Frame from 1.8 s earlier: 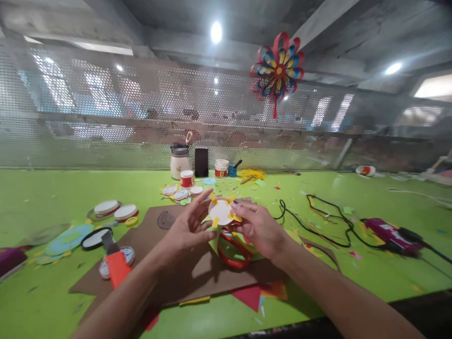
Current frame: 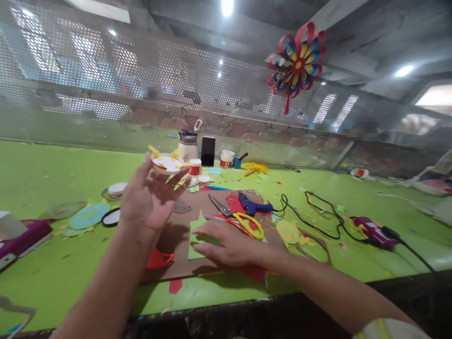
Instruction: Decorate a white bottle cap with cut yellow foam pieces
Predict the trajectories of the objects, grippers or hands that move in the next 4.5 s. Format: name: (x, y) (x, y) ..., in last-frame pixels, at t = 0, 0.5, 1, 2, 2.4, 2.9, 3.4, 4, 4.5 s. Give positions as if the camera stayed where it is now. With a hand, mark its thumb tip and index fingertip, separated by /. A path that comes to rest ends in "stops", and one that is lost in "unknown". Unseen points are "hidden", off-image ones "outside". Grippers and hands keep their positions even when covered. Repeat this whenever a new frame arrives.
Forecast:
white cap with yellow foam tabs: (167, 163) (217, 207) (212, 203) (183, 178) (220, 204) (229, 214) (197, 171) (146, 194) (83, 216)
orange utility knife: (157, 258) (157, 258) (157, 258) (157, 258) (157, 258) (157, 258) (157, 258) (157, 258) (138, 250)
light green paper sheet: (201, 236) (213, 238) stops
left hand: (152, 157)/(166, 158) (215, 197)/(216, 203) (210, 197)/(216, 200) (172, 170)/(182, 169) (214, 190)/(218, 197) (233, 208)/(232, 210) (192, 161)/(204, 163) (131, 181)/(145, 182) (58, 214)/(68, 213)
right hand: (197, 250)/(190, 238) (241, 209)/(238, 214) (234, 188)/(234, 194) (218, 275)/(218, 277) (215, 273)/(211, 274) (209, 291)/(203, 270) (205, 289)/(212, 271) (173, 258)/(178, 246) (146, 272)/(140, 239)

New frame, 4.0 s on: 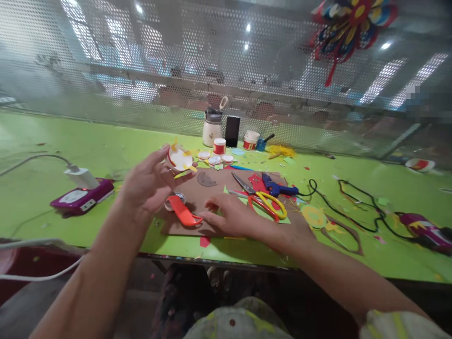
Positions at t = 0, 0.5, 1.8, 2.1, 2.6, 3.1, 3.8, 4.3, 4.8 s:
white cap with yellow foam tabs: (179, 159) (133, 173) (140, 193) (141, 193) (144, 194) (155, 190) (150, 188) stops
white and red cup base with green leaf: (174, 202) (174, 202) (171, 202) (174, 200) (179, 197) (186, 194) (186, 190) (185, 194) (180, 191)
orange utility knife: (182, 210) (167, 208) (184, 213) stops
left hand: (167, 147)/(178, 148) (116, 170)/(123, 169) (125, 192)/(131, 186) (126, 192)/(131, 188) (130, 192)/(137, 188) (143, 186)/(150, 182) (138, 184)/(145, 182) stops
right hand: (201, 217)/(204, 209) (180, 224)/(174, 199) (175, 212)/(167, 197) (178, 205)/(176, 206) (177, 206)/(177, 195) (186, 205)/(178, 188) (175, 203)/(183, 192) (181, 202)/(185, 198) (188, 196)/(190, 197)

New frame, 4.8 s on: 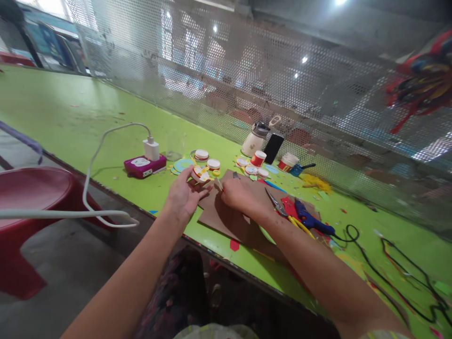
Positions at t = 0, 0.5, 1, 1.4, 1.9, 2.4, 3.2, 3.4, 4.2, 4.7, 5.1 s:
white cap with yellow foam tabs: (201, 174) (222, 178) (220, 180) (223, 183) (222, 183) (221, 182) (236, 183) (234, 184) (236, 189) stops
white and red cup base with green leaf: (219, 186) (231, 181) (229, 181) (235, 182) (236, 184) (234, 185) (247, 188) (248, 187) (255, 184) (245, 190) (246, 189)
left hand: (194, 169)/(199, 168) (222, 173)/(221, 168) (222, 175)/(224, 170) (230, 186)/(226, 180) (231, 188)/(231, 181) (234, 187)/(232, 179) (245, 193)/(245, 180) (246, 191)/(244, 180) (248, 189)/(247, 183) (251, 189)/(250, 182) (245, 186)/(249, 181)
right hand: (226, 193)/(226, 194) (230, 180)/(226, 181) (224, 181)/(224, 184) (232, 181)/(225, 181) (232, 185)/(223, 183) (246, 174)/(244, 174) (238, 190)/(234, 175) (237, 190)/(239, 171) (249, 196)/(253, 172) (246, 202)/(243, 179) (246, 201)/(242, 180)

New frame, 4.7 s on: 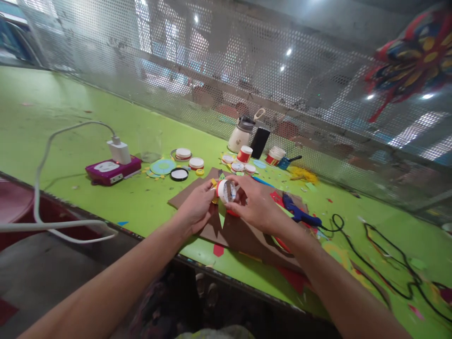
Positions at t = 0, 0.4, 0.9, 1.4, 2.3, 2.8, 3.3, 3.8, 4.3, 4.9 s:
white cap with yellow foam tabs: (216, 190) (218, 191) (219, 191) (220, 195) (222, 201) (222, 201) (223, 201) (222, 192) (221, 184) (228, 187)
white and red cup base with green leaf: (227, 191) (227, 191) (227, 192) (229, 195) (231, 200) (231, 200) (231, 200) (230, 197) (229, 191) (234, 193)
left hand: (232, 190)/(232, 182) (226, 188)/(230, 181) (220, 183)/(226, 181) (224, 187)/(232, 184) (227, 189)/(238, 193) (227, 189)/(236, 192) (227, 189)/(237, 190) (233, 190)/(238, 189) (233, 190)/(236, 178) (236, 199)/(238, 175)
right hand: (228, 204)/(224, 180) (228, 204)/(223, 181) (229, 204)/(222, 183) (230, 205)/(224, 187) (232, 210)/(226, 191) (232, 212)/(226, 191) (233, 211)/(225, 193) (236, 207)/(224, 190) (235, 203)/(233, 181) (242, 206)/(241, 186)

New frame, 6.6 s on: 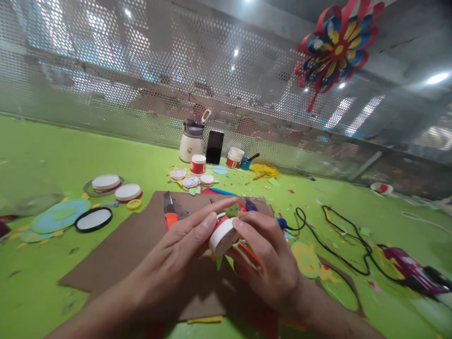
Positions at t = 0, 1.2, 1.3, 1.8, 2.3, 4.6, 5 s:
right hand: (236, 249)/(236, 224) (237, 246)/(228, 221) (237, 247)/(228, 219) (237, 245)/(229, 218) (236, 247)/(231, 218) (227, 248)/(234, 213) (226, 246)/(233, 213)

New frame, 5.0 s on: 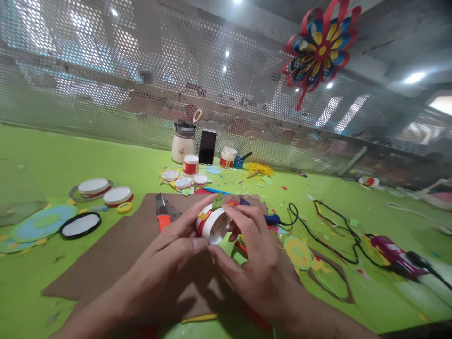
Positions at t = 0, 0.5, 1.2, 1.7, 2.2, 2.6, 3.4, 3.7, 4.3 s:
white cap with yellow foam tabs: (205, 218) (207, 223) (208, 225) (208, 230) (208, 233) stops
left hand: (205, 240)/(216, 199) (208, 218)/(224, 208) (215, 218)/(230, 201) (216, 223)/(233, 208) (215, 227)/(231, 213) (216, 221)/(229, 224) (216, 222)/(228, 226) (213, 218)/(226, 226) (218, 224)/(222, 232)
right hand: (217, 243)/(223, 210) (217, 237)/(222, 215) (220, 236)/(222, 213) (221, 238)/(220, 215) (221, 238)/(221, 219) (217, 234)/(220, 221) (219, 237)/(217, 224) stops

